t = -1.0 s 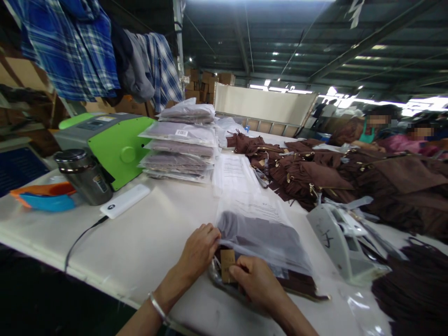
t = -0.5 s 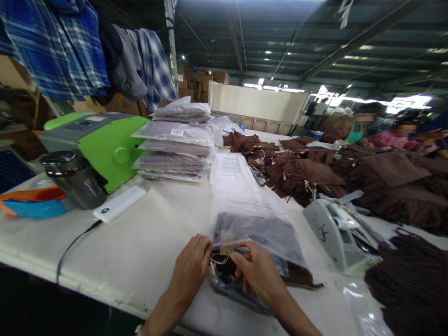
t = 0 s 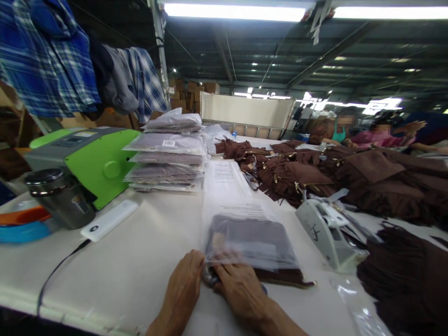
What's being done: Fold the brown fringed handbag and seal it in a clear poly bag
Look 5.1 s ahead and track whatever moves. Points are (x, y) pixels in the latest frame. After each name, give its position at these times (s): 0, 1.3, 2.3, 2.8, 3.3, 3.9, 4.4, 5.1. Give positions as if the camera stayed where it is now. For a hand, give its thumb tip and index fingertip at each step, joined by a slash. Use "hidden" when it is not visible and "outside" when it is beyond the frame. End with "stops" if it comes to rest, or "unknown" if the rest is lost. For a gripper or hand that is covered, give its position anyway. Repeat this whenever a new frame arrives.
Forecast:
brown fringed handbag with tag: (251, 250) (230, 233) (230, 223) (236, 227) (243, 232) (243, 232) (244, 233) (246, 237)
clear poly bag: (250, 238) (233, 233) (241, 227) (245, 235) (246, 246) (244, 243) (247, 250) (242, 258)
left hand: (196, 262)/(201, 269) (278, 256)/(284, 254) (271, 237)/(274, 239) unknown
right hand: (211, 286)/(207, 258) (279, 237)/(277, 241) (292, 254)/(293, 262) (295, 282)/(302, 293) (253, 316)/(245, 303) (233, 245)/(229, 233) (227, 248)/(217, 232) (232, 263)/(223, 241)

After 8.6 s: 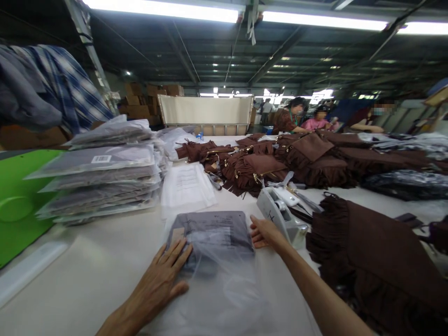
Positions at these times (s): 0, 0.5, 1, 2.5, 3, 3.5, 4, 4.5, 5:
clear poly bag: (212, 269) (211, 265) (211, 266) (200, 269) (203, 273) (205, 274) (202, 275) stops
left hand: (186, 279)/(193, 248) (186, 291)/(191, 251) (188, 294)/(194, 254) (217, 305)/(227, 305) (205, 301)/(213, 294) (208, 306)/(217, 301) (218, 319)/(223, 303) (206, 322)/(210, 296) (124, 332)/(139, 316)
right hand: (247, 215)/(249, 228) (238, 208)/(240, 207) (249, 224)/(250, 232) (276, 322)/(263, 294) (266, 288)/(264, 292) (277, 298)/(285, 314) (260, 287)/(272, 294) unknown

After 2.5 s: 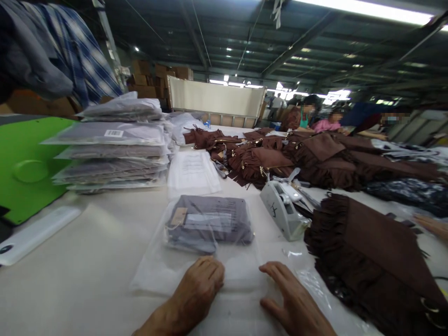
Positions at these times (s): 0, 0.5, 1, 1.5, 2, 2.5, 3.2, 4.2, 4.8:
clear poly bag: (203, 245) (206, 249) (208, 250) (205, 251) (206, 253) (206, 252) (207, 245) (210, 233) (210, 232)
left hand: (218, 277)/(227, 278) (207, 272)/(214, 268) (209, 277)/(217, 274) (218, 288)/(224, 276) (208, 289)/(213, 269) (133, 289)/(146, 278) (143, 251)/(144, 261) (157, 224)/(156, 231) (172, 231)/(174, 225)
right hand: (270, 297)/(261, 273) (266, 268)/(263, 271) (273, 278)/(279, 292) (259, 266)/(269, 274) unknown

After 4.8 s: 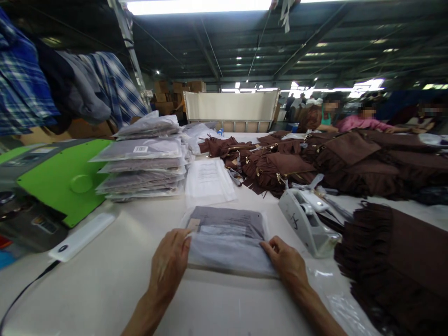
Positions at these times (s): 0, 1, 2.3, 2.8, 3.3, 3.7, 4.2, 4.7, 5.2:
clear poly bag: (227, 243) (215, 242) (217, 243) (217, 241) (214, 241) (215, 242) (225, 247) (221, 248) (225, 247)
left hand: (190, 240)/(192, 234) (225, 272)/(231, 250) (229, 281)/(232, 250) (228, 276)/(233, 248) (225, 273)/(232, 250) (225, 273)/(232, 250) (239, 293)/(232, 250) (238, 293)/(232, 249) (235, 292)/(233, 249)
right hand: (264, 243)/(270, 252) (329, 219)/(329, 226) unknown

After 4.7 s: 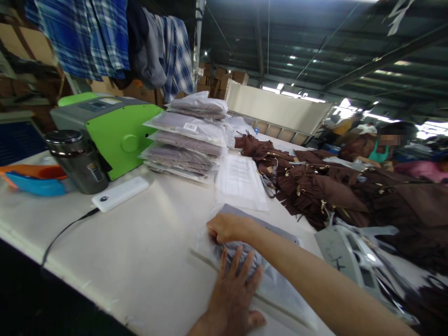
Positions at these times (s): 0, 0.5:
right hand: (221, 240)/(215, 240) (222, 221)/(226, 197)

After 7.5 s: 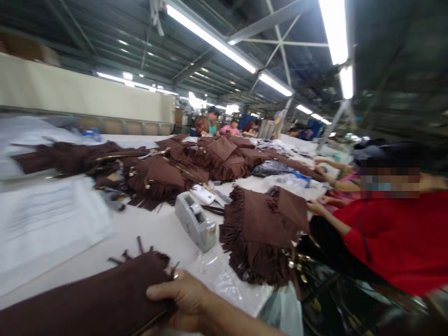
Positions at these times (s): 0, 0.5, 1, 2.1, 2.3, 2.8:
brown fringed handbag with tag: (87, 303) outside outside outside (79, 335) outside
right hand: (156, 299)/(147, 279) (151, 280)/(158, 258) outside outside/(35, 333) outside outside

